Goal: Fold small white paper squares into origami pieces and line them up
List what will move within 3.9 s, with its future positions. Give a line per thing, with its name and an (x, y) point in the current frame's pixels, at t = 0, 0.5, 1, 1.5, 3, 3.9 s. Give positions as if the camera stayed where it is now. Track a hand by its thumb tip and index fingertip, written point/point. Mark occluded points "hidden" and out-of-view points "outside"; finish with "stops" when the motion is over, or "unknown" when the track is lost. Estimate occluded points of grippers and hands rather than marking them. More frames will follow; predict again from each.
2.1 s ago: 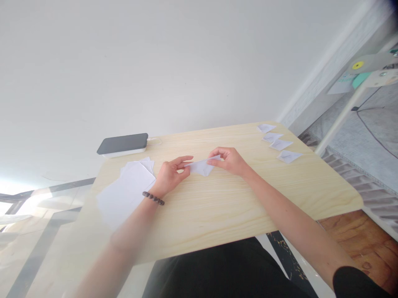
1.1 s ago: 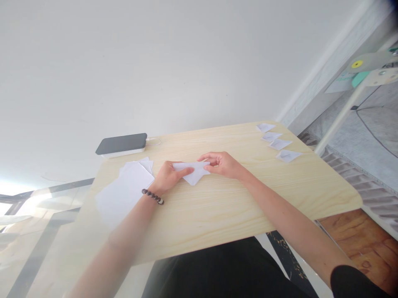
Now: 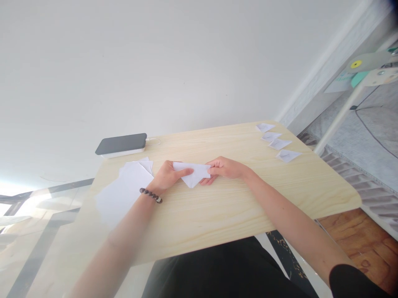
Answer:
right hand: (207, 174)/(199, 178) (202, 174)/(197, 176) (212, 173)/(205, 175) (208, 173)/(203, 175) (206, 173)/(204, 175) (208, 165)/(205, 168)

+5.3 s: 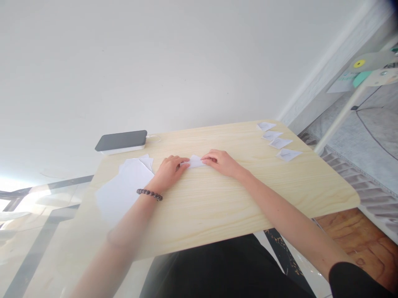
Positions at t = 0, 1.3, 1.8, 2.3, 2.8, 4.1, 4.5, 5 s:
left hand: (189, 165)/(191, 162) (185, 165)/(188, 160) (186, 167)/(193, 166) (186, 167)/(193, 166) (186, 167)/(193, 166) (185, 171)/(201, 169) (183, 170)/(197, 171) (179, 170)/(193, 173)
right hand: (205, 162)/(202, 163) (204, 161)/(202, 161) (206, 161)/(200, 162) (203, 166)/(195, 170) (216, 161)/(211, 169) (204, 166)/(209, 165) (205, 163)/(209, 155) (208, 160)/(211, 146)

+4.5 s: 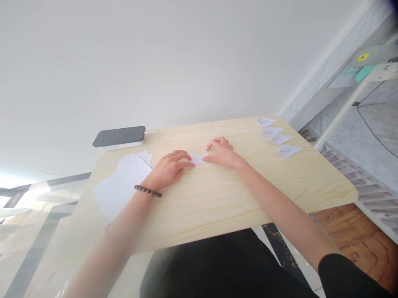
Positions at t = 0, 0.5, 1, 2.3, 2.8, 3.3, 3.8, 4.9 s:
folded white origami paper: (197, 159) (197, 158) (199, 154) (189, 156) (194, 153) stops
left hand: (181, 166)/(195, 167) (178, 166)/(191, 169) (175, 167)/(185, 173) (192, 164)/(186, 159) (190, 161)/(189, 162) (187, 159)/(187, 164) (188, 162)/(188, 165) (187, 163)/(189, 164)
right hand: (204, 159)/(208, 152) (207, 156)/(210, 142) (210, 154)/(213, 142) (201, 159)/(201, 155) (207, 151)/(205, 150) (207, 151)/(205, 150) (205, 156)/(205, 152) (206, 155)/(205, 152)

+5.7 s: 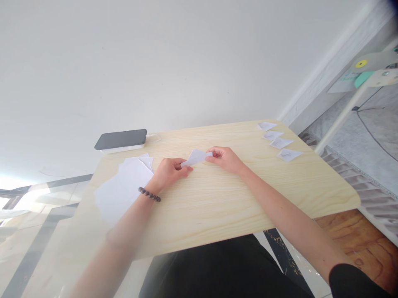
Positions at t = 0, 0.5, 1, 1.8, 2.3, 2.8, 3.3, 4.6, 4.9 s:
left hand: (188, 169)/(191, 169) (184, 169)/(193, 167) (191, 163)/(191, 158) (189, 164)/(190, 160) (191, 165)/(194, 163) (189, 163)/(189, 157) (191, 164)/(191, 159) (192, 165)/(195, 163) (192, 166)/(196, 163)
right hand: (207, 159)/(206, 157) (209, 158)/(207, 156) (206, 161)/(205, 159) (207, 156)/(205, 160) (206, 156)/(203, 160) (205, 158)/(200, 156) (201, 161)/(197, 156) (201, 163)/(200, 162) (201, 163)/(199, 164)

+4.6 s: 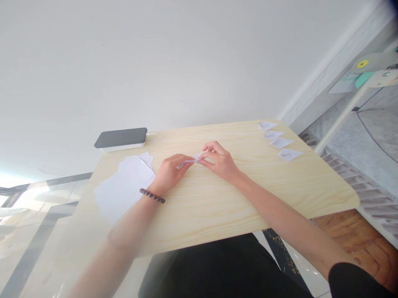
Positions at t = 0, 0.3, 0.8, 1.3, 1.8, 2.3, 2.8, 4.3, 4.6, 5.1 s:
folded white origami paper: (194, 160) (194, 160) (194, 157) (194, 156) (189, 167) (186, 171) (187, 172) (185, 176) (186, 176) (187, 174)
left hand: (193, 164)/(195, 162) (192, 164)/(196, 162) (189, 163)/(194, 157) (189, 160)/(189, 154) (193, 162)/(193, 162) (192, 161)/(193, 164) (194, 163)/(193, 165) (196, 166)/(194, 169) stops
right hand: (201, 162)/(200, 161) (201, 162)/(199, 163) (204, 157)/(199, 156) (204, 157)/(201, 148) (204, 159)/(199, 159) (203, 165)/(195, 164) (203, 167)/(197, 167) (199, 170)/(206, 175) (202, 170)/(201, 174) (202, 169)/(205, 173)

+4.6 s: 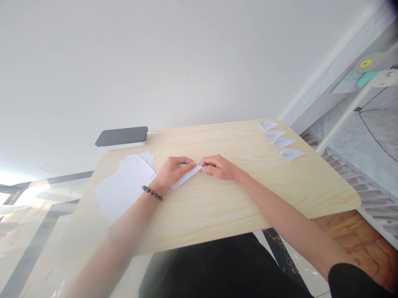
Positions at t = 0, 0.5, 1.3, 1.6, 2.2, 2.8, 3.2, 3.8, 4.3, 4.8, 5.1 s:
folded white origami paper: (187, 175) (188, 173) (200, 159) (200, 156) (199, 158) stops
left hand: (196, 164)/(195, 169) (196, 164)/(196, 166) (193, 162)/(192, 160) (191, 160)/(189, 159) (194, 162)/(193, 158) (193, 164)/(195, 162) (193, 165)/(193, 163) (194, 165)/(193, 162) (193, 162)/(193, 157) (193, 162)/(192, 163) (193, 160)/(193, 163)
right hand: (203, 169)/(201, 173) (203, 168)/(206, 172) (207, 159)/(205, 155) (209, 159)/(209, 157) (206, 161)/(204, 160) (204, 164)/(200, 165) (204, 164)/(199, 164) (203, 164)/(199, 164) (203, 161)/(201, 161) stops

